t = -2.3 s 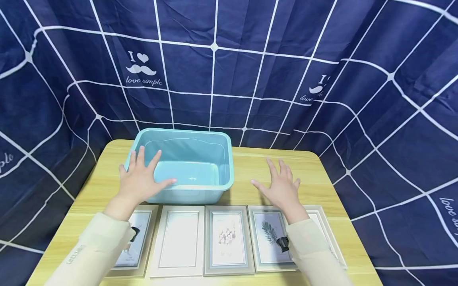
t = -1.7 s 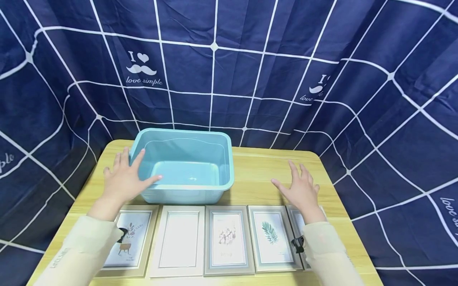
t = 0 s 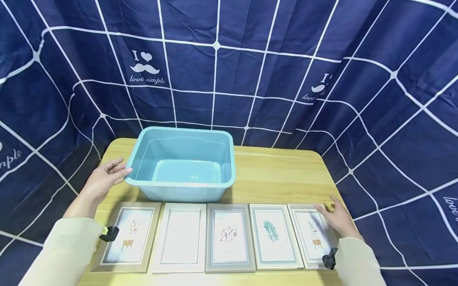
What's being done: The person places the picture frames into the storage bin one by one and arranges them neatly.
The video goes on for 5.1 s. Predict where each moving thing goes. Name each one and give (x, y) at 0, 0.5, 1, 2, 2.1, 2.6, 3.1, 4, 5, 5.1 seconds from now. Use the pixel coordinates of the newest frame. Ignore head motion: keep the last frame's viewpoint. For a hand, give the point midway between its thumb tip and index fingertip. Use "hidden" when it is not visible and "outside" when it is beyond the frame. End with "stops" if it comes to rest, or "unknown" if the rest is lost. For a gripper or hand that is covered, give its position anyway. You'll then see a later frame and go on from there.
cream picture frame with deer print: (315, 235) (315, 235) (315, 235) (319, 235) (319, 235) (320, 234) (327, 231) (338, 224) (346, 211) (344, 207)
right hand: (334, 202) (336, 210) (334, 211) (334, 213) (335, 213) (336, 212) (342, 206) (353, 192) (362, 182) (362, 181)

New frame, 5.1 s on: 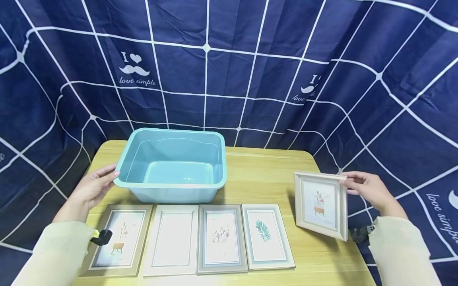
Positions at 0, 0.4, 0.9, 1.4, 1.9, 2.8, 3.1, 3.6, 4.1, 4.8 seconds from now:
cream picture frame with deer print: (320, 204) (314, 192) (304, 175) (293, 159) (279, 143) (251, 123) (239, 120) (221, 130) (212, 147) (214, 155)
right hand: (350, 179) (347, 172) (339, 161) (330, 153) (316, 141) (283, 126) (271, 123) (249, 134) (233, 152) (225, 164)

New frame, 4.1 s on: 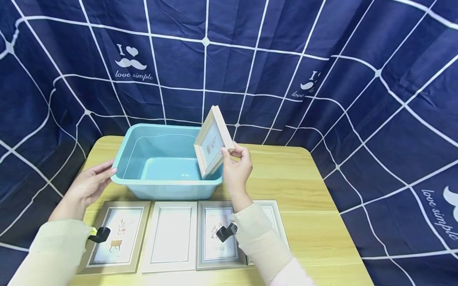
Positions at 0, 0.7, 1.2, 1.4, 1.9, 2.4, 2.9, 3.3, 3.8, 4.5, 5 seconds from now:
cream picture frame with deer print: (213, 142) (214, 150) (215, 154) stops
right hand: (234, 147) (226, 159) (225, 163) (225, 165) (224, 170) (225, 169) (226, 167) (234, 169) (251, 180) (273, 191) (282, 198)

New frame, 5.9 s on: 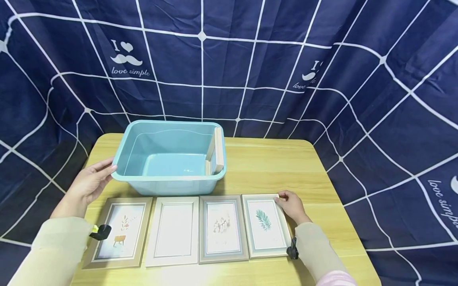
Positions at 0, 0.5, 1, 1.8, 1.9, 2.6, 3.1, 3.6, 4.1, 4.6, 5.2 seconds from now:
picture frame with green leaf print: (266, 225) (269, 223) (268, 221) (257, 242) (257, 243) (253, 225) (233, 217) (229, 175) (234, 135) (220, 116) (191, 123)
right hand: (284, 198) (285, 195) (285, 188) (292, 192) (294, 192) (308, 178) (307, 166) (302, 144) (296, 124) (271, 115) (238, 125)

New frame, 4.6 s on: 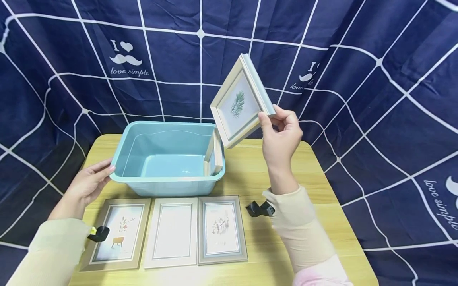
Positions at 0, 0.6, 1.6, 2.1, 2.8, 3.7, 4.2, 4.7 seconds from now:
picture frame with green leaf print: (240, 102) (214, 112) (203, 143) (204, 147) (204, 150) (208, 150) stops
right hand: (273, 110) (241, 120) (217, 155) (215, 159) (213, 162) (216, 165) (217, 164) (224, 164)

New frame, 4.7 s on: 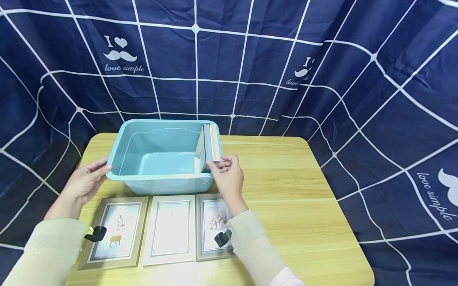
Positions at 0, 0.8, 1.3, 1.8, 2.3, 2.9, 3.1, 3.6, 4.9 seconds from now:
gray picture frame with flower print: (218, 226) (218, 226) (218, 226) (218, 226) (218, 222) (217, 218) (218, 215) (219, 213) hidden
right hand: (221, 160) (231, 182) (237, 190) (238, 194) (238, 196) (240, 194) (241, 191) (243, 187) (253, 180)

